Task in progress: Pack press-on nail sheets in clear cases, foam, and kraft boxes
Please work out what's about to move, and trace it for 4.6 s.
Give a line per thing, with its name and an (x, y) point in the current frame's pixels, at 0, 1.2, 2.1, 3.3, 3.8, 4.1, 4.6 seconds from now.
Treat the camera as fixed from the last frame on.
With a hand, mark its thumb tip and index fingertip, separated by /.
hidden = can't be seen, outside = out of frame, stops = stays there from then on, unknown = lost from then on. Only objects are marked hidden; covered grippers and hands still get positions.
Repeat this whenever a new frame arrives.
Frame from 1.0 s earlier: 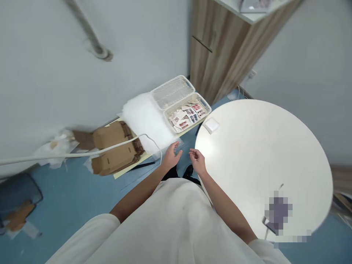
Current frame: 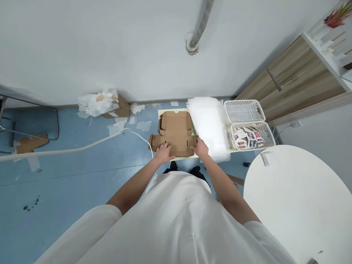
kraft mailer box: (176, 133) (177, 132) (176, 130) (260, 169) (280, 214) (278, 214) (283, 216)
left hand: (176, 157)/(173, 147) (169, 150)/(172, 151) (166, 145)/(163, 138) (235, 157)/(235, 153) (270, 195)/(271, 192) (269, 195)/(269, 191) (265, 208)/(271, 203)
right hand: (192, 148)/(196, 140) (197, 138)/(204, 134) (198, 141)/(196, 128) (283, 208)/(278, 200) (294, 252)/(289, 244) (290, 251)/(286, 245) (285, 247)/(296, 256)

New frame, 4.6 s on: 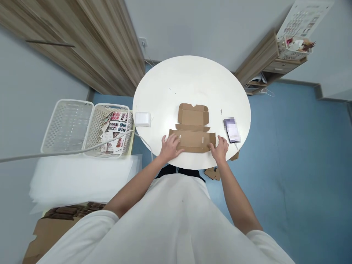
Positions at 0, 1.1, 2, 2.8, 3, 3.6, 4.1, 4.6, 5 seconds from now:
left hand: (181, 149)/(180, 140) (188, 148)/(189, 131) (186, 149)/(188, 128) (173, 142)/(171, 136) (173, 142)/(172, 137) (181, 143)/(176, 136) (174, 140)/(174, 140) (172, 142)/(171, 142) (173, 142)/(171, 140)

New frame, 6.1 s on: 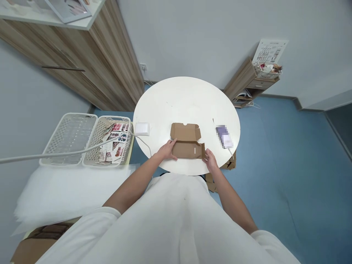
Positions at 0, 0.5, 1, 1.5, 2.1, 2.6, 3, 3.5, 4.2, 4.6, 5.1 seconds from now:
white foam-wrapped case: (142, 128) (142, 128) (142, 128) (142, 128) (142, 128) (142, 128) (142, 128) (142, 128) (142, 128) (144, 128) (154, 138)
kraft mailer box: (186, 142) (185, 143) (184, 144) (185, 143) (185, 143) (190, 138) (193, 134) stops
left hand: (178, 160)/(177, 139) (178, 162)/(177, 140) (177, 164)/(176, 141) (178, 163)/(176, 141) (174, 151)/(168, 144) (177, 147)/(179, 144) (178, 142)/(180, 141) (175, 146)/(176, 145) (144, 137)/(137, 133) (145, 134)/(141, 129) (150, 142)/(150, 140)
right hand: (207, 150)/(205, 148) (197, 151)/(198, 148) (196, 154)/(196, 154) (195, 154)/(196, 154) (195, 156)/(199, 152) (200, 152)/(200, 148) (203, 149)/(203, 145) (206, 153)/(206, 150) (158, 143)/(160, 141) (150, 132)/(154, 129) (161, 140)/(163, 139)

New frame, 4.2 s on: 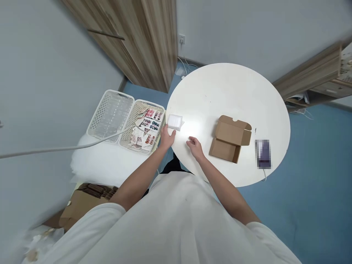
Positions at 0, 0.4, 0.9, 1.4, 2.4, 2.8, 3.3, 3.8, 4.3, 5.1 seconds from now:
white foam-wrapped case: (175, 122) (177, 122) (185, 136) (221, 148) (229, 152) (230, 154) (227, 159) (227, 159) (227, 159) hidden
kraft mailer box: (229, 140) (229, 140) (229, 140) (229, 140) (229, 140) (229, 140) (224, 143) (222, 145) (225, 143) (227, 153)
left hand: (174, 131)/(168, 124) (176, 128)/(172, 121) (180, 137)/(179, 135) (209, 146)/(208, 140) (217, 155)/(221, 150) (219, 154)/(219, 146) (214, 151)/(206, 143) (208, 138)/(204, 137) (208, 128)/(212, 134) (212, 141)/(214, 143)
right hand: (188, 142)/(189, 138) (182, 127)/(185, 124) (191, 138)/(192, 136) (223, 151)/(225, 145) (227, 156)/(223, 151) (229, 157)/(228, 150) (232, 158)/(230, 152) unknown

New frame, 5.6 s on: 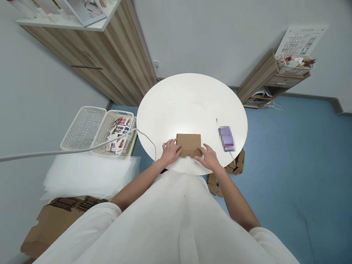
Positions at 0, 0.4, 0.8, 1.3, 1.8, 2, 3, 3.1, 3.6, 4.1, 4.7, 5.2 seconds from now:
kraft mailer box: (189, 144) (188, 145) (187, 145) (189, 141) (188, 141) (188, 141) (185, 152) (185, 152) (187, 151) (195, 164) (244, 186) (257, 174)
left hand: (179, 151)/(182, 147) (180, 153)/(181, 147) (179, 158)/(178, 143) (178, 140)/(178, 137) (177, 142)/(177, 133) (176, 138)/(175, 132) (174, 158)/(173, 150) (175, 161)/(172, 152) (177, 159)/(176, 149) (183, 167)/(184, 154) (237, 189)/(238, 178) (245, 182)/(243, 172)
right hand: (195, 157)/(198, 149) (195, 159)/(197, 150) (195, 162)/(199, 148) (205, 140)/(202, 136) (202, 142)/(201, 138) (203, 142)/(201, 138) (194, 162)/(196, 152) (192, 165)/(197, 154) (194, 159)/(200, 154) (208, 175)/(207, 170) (251, 199)/(252, 197) (269, 192)/(265, 187)

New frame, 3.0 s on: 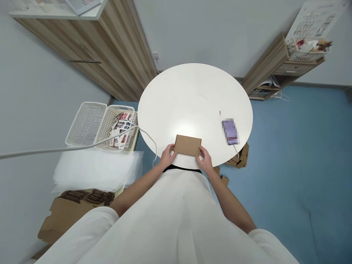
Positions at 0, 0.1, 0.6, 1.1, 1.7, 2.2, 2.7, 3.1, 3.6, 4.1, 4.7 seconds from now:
kraft mailer box: (188, 145) (188, 145) (190, 144) (198, 158) (249, 179) (263, 167) hidden hidden hidden hidden hidden
left hand: (177, 152)/(176, 144) (178, 154)/(175, 145) (180, 152)/(179, 142) (186, 160)/(187, 148) (241, 182)/(243, 172) (250, 175)/(248, 165) (220, 158)/(216, 152) (169, 154)/(168, 149) (125, 166)/(124, 162) (117, 146)/(117, 142) (125, 141)/(125, 139)
right hand: (198, 156)/(200, 145) (196, 159)/(200, 147) (198, 152)/(203, 147) (212, 168)/(211, 163) (255, 192)/(257, 189) (275, 185)/(271, 180) (250, 154)/(246, 149) (188, 150)/(186, 148) (140, 149)/(142, 142) (127, 130)/(126, 126) (121, 137)/(118, 134)

